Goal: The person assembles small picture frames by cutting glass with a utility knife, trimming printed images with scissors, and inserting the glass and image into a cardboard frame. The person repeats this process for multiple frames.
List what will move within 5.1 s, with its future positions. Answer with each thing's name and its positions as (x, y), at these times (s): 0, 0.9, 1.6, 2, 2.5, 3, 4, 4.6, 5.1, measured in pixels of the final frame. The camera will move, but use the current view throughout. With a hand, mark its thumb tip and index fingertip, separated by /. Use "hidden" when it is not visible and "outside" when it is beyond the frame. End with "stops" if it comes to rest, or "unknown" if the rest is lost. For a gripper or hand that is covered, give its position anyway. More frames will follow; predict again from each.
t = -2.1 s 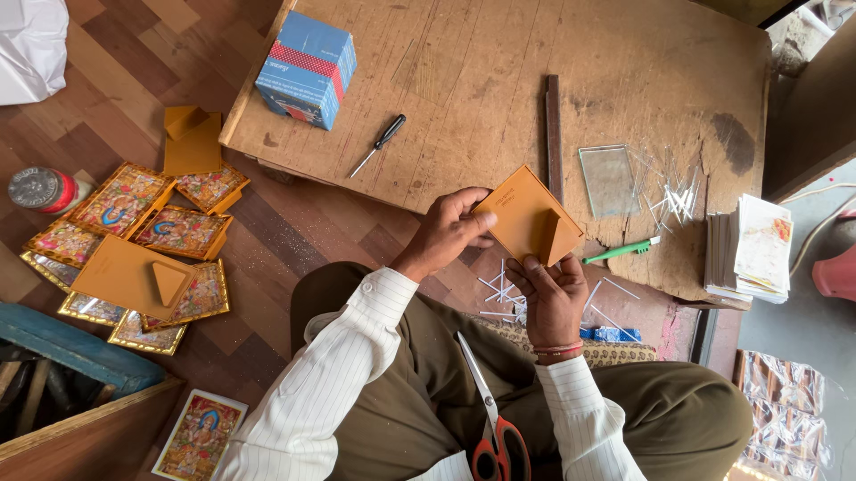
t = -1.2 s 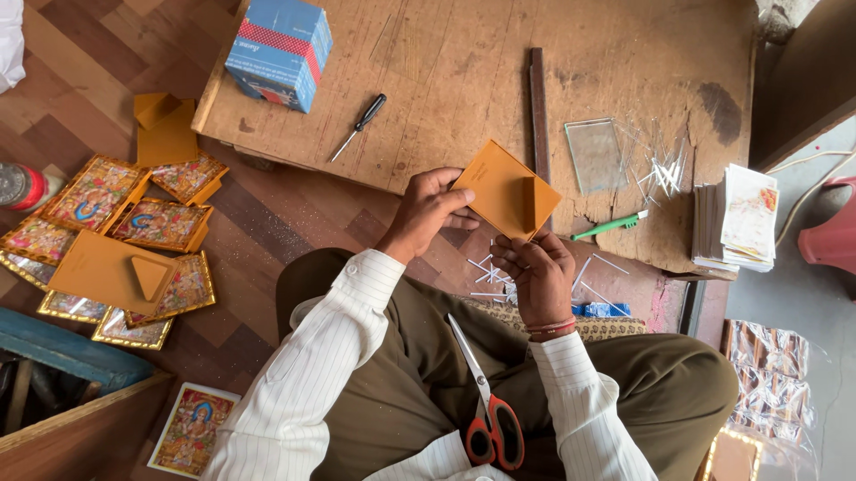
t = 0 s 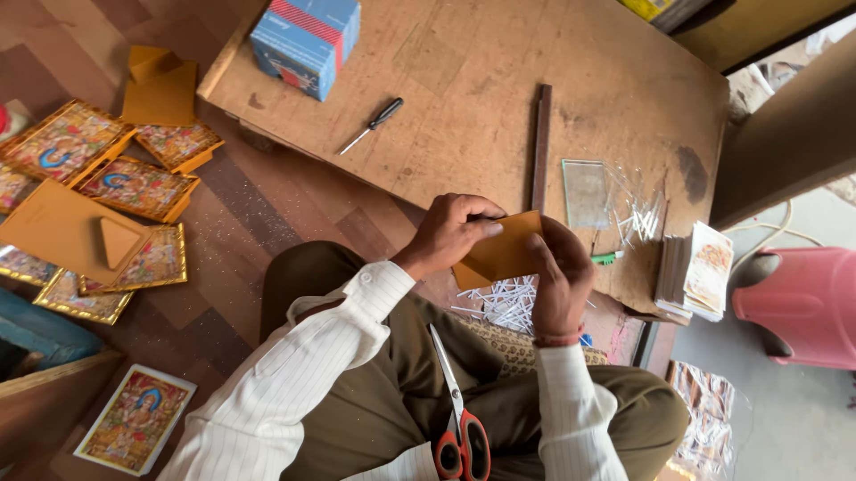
assembled gold-edged picture frame with orange stand: (502, 250) (486, 266) (509, 229) (538, 219) (516, 223) (524, 242) (519, 220) (510, 231) (511, 260)
left hand: (497, 228)/(500, 218) (494, 241)/(490, 235) (498, 258)/(504, 251) (477, 205)/(485, 196) (483, 214)/(487, 212) (476, 227)/(483, 218) (477, 215)/(483, 213) (471, 222)/(475, 221) (448, 248)/(461, 230)
right hand: (535, 243)/(539, 224) (523, 236)/(523, 229) (549, 256)/(540, 260) (543, 273)/(538, 261) (508, 271)/(516, 257) (504, 281)/(519, 267) (505, 279)/(512, 264) (529, 271)/(524, 268) (556, 280)/(545, 284)

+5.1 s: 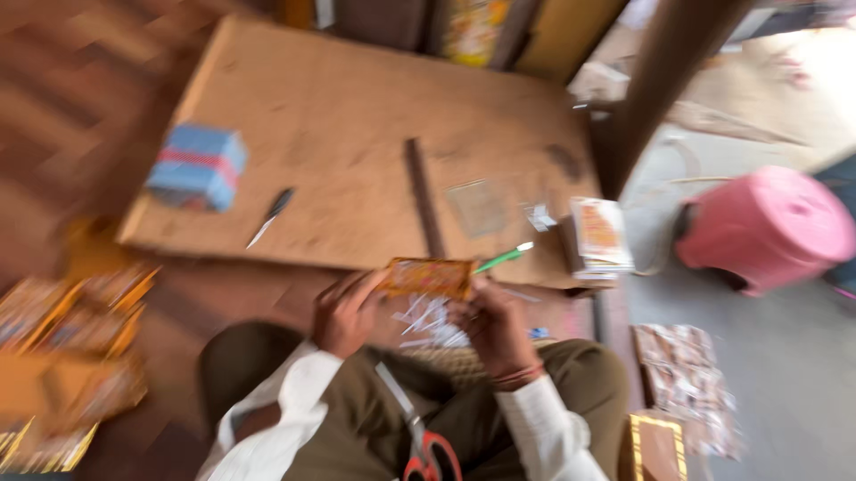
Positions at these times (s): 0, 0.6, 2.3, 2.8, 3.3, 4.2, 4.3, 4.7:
assembled gold-edged picture frame with orange stand: (431, 278) (66, 350) (49, 303) stops
orange frame backing with stand: hidden hidden (646, 466) (626, 458) (684, 475) (521, 353) (504, 361) (482, 351)
orange and gold rectangular frame border: (658, 450) hidden (644, 467) (625, 459) (684, 479) (520, 353) (506, 365) (481, 351)
left hand: (381, 289)/(385, 269) (55, 366)/(82, 357) unknown
right hand: (484, 282)/(478, 290) (488, 366)/(480, 318) outside outside/(642, 452) outside/(702, 446) (570, 373)/(568, 360) (558, 379)/(559, 364) (545, 369)/(537, 339)

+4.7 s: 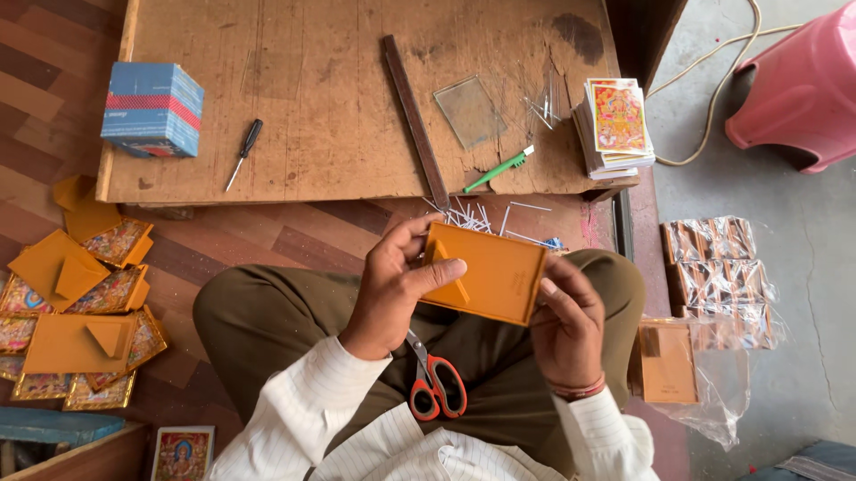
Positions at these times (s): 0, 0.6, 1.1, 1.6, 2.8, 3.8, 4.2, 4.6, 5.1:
orange frame backing with stand: (481, 273) (465, 272) (448, 258) (453, 268) (438, 318) (405, 334) stops
orange and gold rectangular frame border: (481, 273) (466, 273) (449, 256) (453, 264) (304, 150) (339, 161) stops
small clear glass pane: (469, 112) (469, 112) (469, 112) (469, 112) (469, 112) (469, 112) (491, 100) (468, 163) (421, 215)
left hand: (454, 265)/(444, 222) (441, 266)/(447, 246) (435, 263)/(427, 228) (441, 271)/(438, 249) (324, 178)/(301, 168) (388, 204)/(378, 186) (381, 193)/(372, 181) (421, 175)/(399, 143) (417, 166)/(471, 152)
right hand: (553, 284)/(544, 254) (527, 274)/(510, 256) (514, 281)/(501, 270) (510, 268)/(498, 260) (479, 284)/(476, 280) (482, 152)/(522, 125) (518, 116)/(526, 113) (529, 169)/(525, 160) (400, 336)/(433, 227)

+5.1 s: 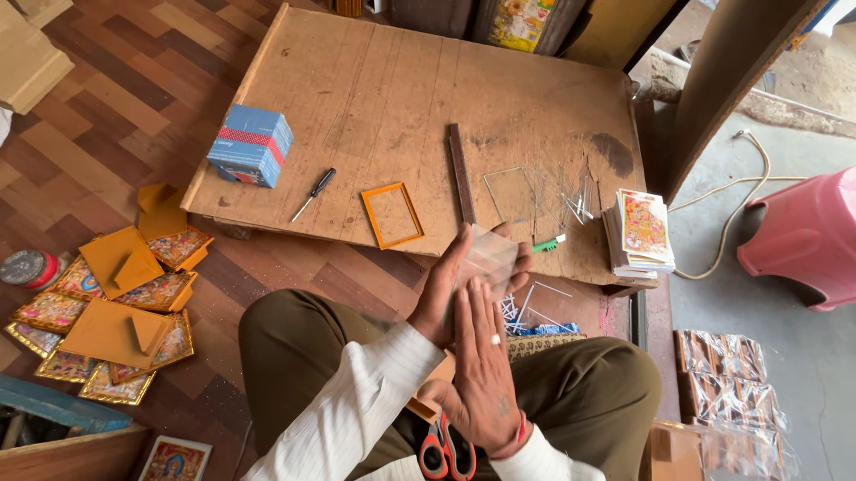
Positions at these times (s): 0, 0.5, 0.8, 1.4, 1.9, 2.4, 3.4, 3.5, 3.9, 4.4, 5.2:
small clear glass pane: (481, 267) (461, 275) (462, 270) (466, 260) (469, 252) (479, 266) (451, 278) (447, 275) hidden hidden (428, 266)
left hand: (462, 231)/(509, 228) (440, 239)/(483, 235) (454, 267)/(477, 258) (445, 263)/(482, 266) (419, 206)/(482, 207) (459, 227)/(495, 211) (417, 242)/(469, 228) (414, 233)/(470, 221) (412, 236)/(468, 227) (409, 260)/(457, 238) (393, 223)/(460, 218)
right hand: (422, 383)/(468, 287) (401, 361)/(445, 277) (445, 298)/(487, 235) (448, 286)/(503, 227) (503, 338)/(494, 319) (423, 385)/(470, 301) (373, 387)/(441, 272) (367, 405)/(434, 284) (375, 349)/(448, 240) (400, 269)/(484, 167) (348, 434)/(408, 304)

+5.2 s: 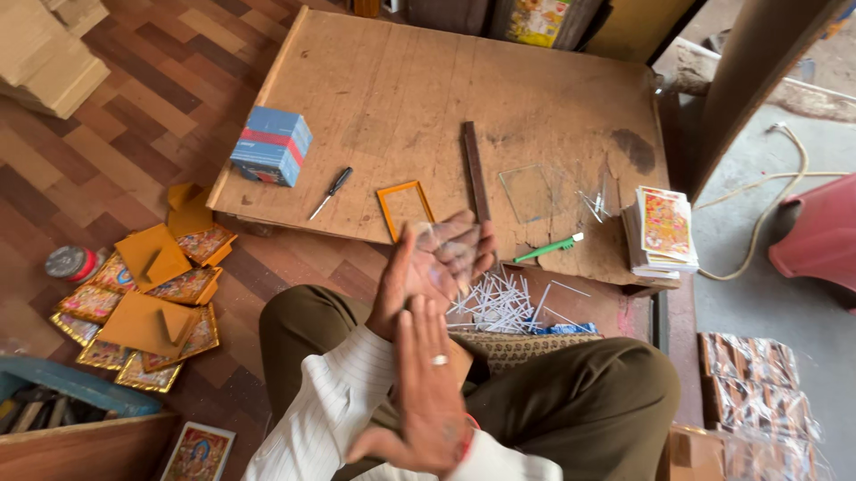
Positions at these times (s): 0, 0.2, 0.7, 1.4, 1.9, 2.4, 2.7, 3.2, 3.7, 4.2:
small clear glass pane: (437, 265) (479, 274) (465, 321) (455, 317) (456, 316) (454, 313) (448, 321) (461, 274) (460, 297) (459, 321)
left hand: (406, 221)/(474, 217) (423, 239)/(501, 244) (456, 255)/(516, 264) (451, 254)/(513, 260) (448, 255)/(513, 267) (439, 253)/(500, 266) (442, 251)/(498, 262) (435, 231)/(487, 226) (427, 248)/(477, 239) (445, 250)/(486, 234)
right hand: (359, 426)/(419, 301) (486, 326)/(521, 274) (516, 276)/(506, 277) (510, 273)/(497, 268) (505, 293)/(503, 277) (470, 311)/(489, 275) (501, 269)/(492, 269) (386, 379)/(454, 284) (399, 305)/(469, 224) (440, 242)/(496, 153)

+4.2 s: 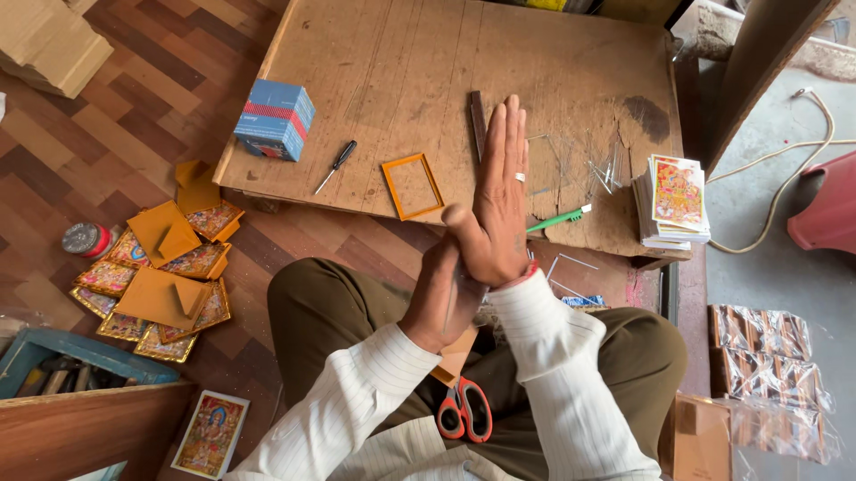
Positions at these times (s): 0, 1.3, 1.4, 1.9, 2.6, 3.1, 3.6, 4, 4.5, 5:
orange and gold rectangular frame border: (412, 186) (412, 186) (412, 186) (412, 186) (412, 186) (424, 187) (427, 206) (440, 197) (427, 187) (427, 187)
small clear glass pane: (463, 291) (441, 286) (445, 278) (464, 245) (473, 221) (481, 207) (472, 189) (477, 189) (496, 176) (527, 152)
left hand: (448, 221)/(491, 205) (429, 214)/(481, 205) (407, 196)/(464, 188) (408, 186)/(481, 171) (435, 210)/(443, 208) (395, 171)/(391, 164) (407, 185)/(402, 176) (448, 182)/(439, 161) (463, 212)/(462, 207) (449, 302)/(485, 289)
right hand: (442, 211)/(500, 119) (416, 213)/(484, 129) (378, 326)/(434, 214) (493, 303)/(482, 287) (537, 257)/(525, 251) (520, 224)/(513, 218) (506, 201)/(499, 197) (498, 202)/(492, 200) (532, 170)/(525, 174) (554, 146)/(551, 150)

